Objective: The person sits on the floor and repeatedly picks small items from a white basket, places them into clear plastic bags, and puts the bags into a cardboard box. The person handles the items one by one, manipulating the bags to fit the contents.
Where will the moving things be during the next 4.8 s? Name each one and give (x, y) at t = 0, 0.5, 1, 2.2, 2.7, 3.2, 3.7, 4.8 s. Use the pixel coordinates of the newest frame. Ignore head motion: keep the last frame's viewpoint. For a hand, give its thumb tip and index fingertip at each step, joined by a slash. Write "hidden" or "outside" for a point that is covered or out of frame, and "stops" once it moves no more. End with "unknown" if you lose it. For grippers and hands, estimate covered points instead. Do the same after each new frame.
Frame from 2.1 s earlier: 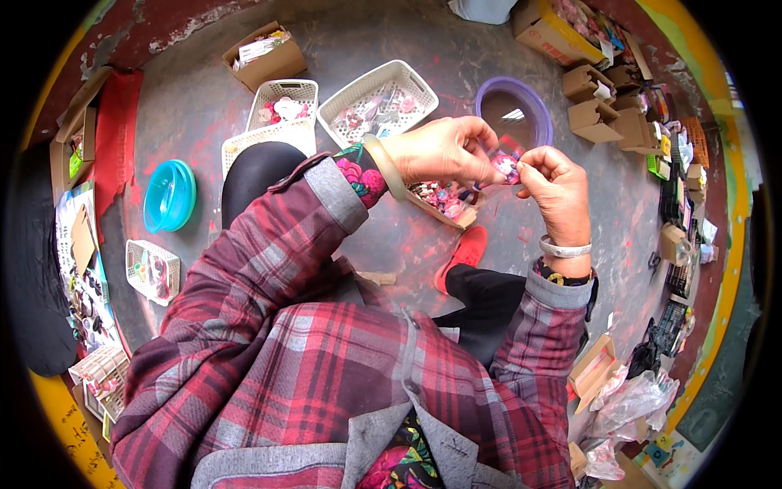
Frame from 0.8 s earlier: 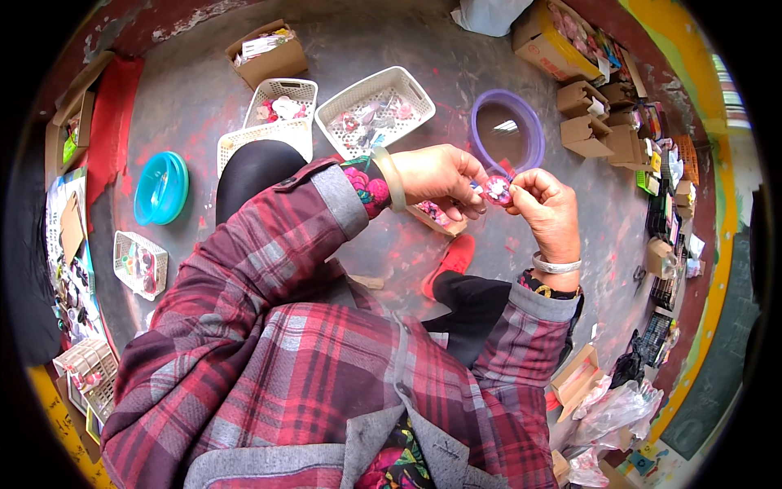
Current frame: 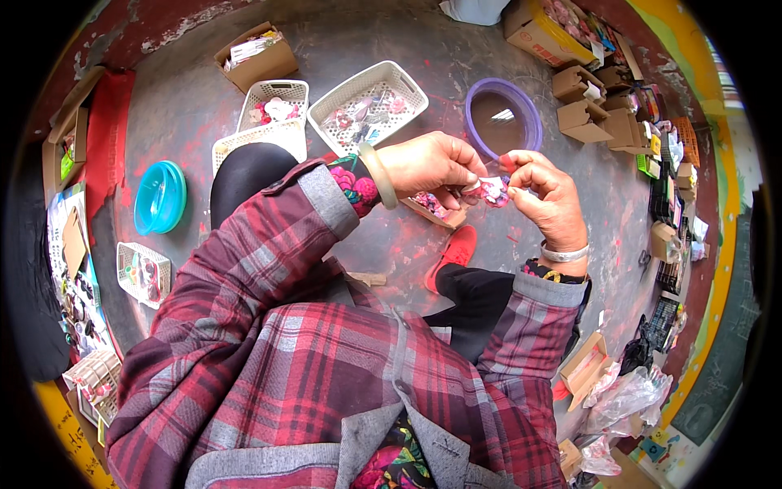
pink flower hair accessory with striped bow: (492, 191) (490, 187) (484, 175) (479, 186) (476, 195) (474, 162) (492, 162) (487, 159)
small clear plastic bag with red strip: (500, 175) (498, 171) (490, 159) (490, 159) (492, 164) (480, 136) (500, 134) (485, 130)
left hand: (477, 178)/(484, 182) (483, 174)/(487, 179) (483, 153)/(479, 169) (486, 153)/(488, 164) (489, 160)/(491, 169) (467, 125)/(478, 140) (488, 158)/(484, 158) (479, 156)/(482, 148)
right hand: (512, 195)/(513, 189) (507, 183)/(505, 178) (514, 175)/(506, 158) (505, 183)/(499, 172) (500, 197)/(495, 183) (495, 166)/(502, 158) (508, 151)/(500, 153) (503, 156)/(504, 144)

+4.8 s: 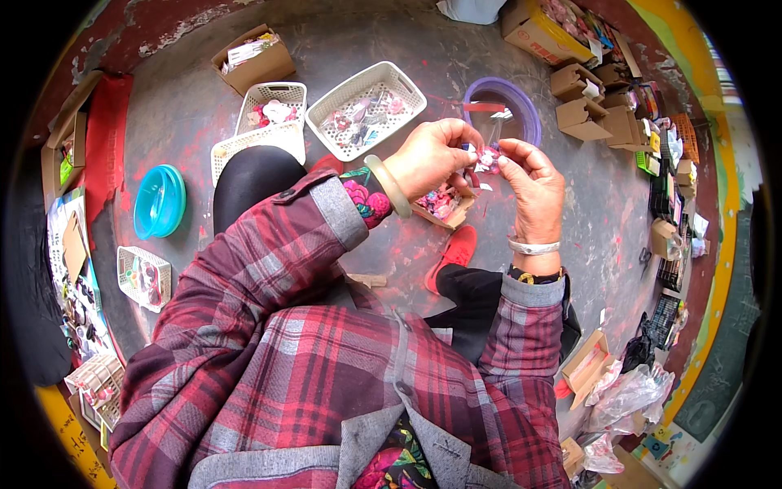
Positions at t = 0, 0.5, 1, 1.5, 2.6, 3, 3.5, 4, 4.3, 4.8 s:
pink flower hair accessory with striped bow: (486, 160) (485, 171) (484, 167) (483, 165) (478, 168) (475, 157) (488, 177) (482, 168) hidden hidden
small clear plastic bag with red strip: (484, 131) (488, 142) (515, 136) (521, 151) (493, 134) (486, 123) (489, 144) (485, 144) (492, 151) (482, 164)
left hand: (478, 157)/(481, 149) (479, 156)/(482, 148) (474, 157)/(472, 151) (474, 167)/(477, 153) (474, 148)/(475, 151) (467, 136)/(469, 133) (484, 153)/(486, 149) (484, 133)/(494, 137) (478, 137)/(488, 140) (483, 167)/(486, 163)
right hand: (502, 157)/(503, 145) (506, 162)/(502, 148) (531, 147)/(535, 136) (495, 181)/(499, 160) (495, 155)/(489, 153) (489, 159)/(486, 150) (507, 153)/(499, 152) (501, 151)/(496, 151) (510, 155)/(516, 146) (492, 161)/(496, 156)

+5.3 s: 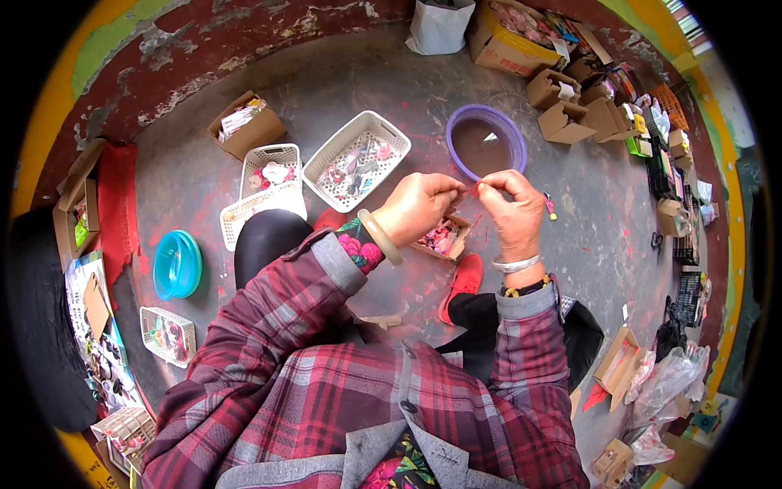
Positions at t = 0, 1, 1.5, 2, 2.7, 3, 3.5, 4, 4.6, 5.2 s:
pink flower hair accessory with striped bow: hidden hidden hidden hidden (457, 193) (457, 200) (449, 195) (445, 189) (448, 212) (438, 180)
larger clear plastic bag: hidden hidden hidden (476, 224) (465, 182) (462, 184) (454, 184) (451, 183) (450, 198) (432, 169)
left hand: (455, 192)/(460, 191) (433, 165)/(445, 163) (431, 162)/(443, 163) (430, 162)/(441, 162) (438, 163)/(453, 163) (439, 166)/(453, 163) (441, 165)/(449, 160) (448, 167)/(452, 158) (444, 159)/(448, 175) (422, 147)/(432, 161)
right hand: (486, 186)/(486, 181) (474, 190)/(473, 189) (451, 216)/(452, 214) (471, 212)/(466, 204) (474, 172)/(472, 166) (481, 171)/(476, 161) (483, 172)/(472, 165) (467, 173)/(465, 169) (470, 165)/(468, 177) (466, 161)/(459, 177)

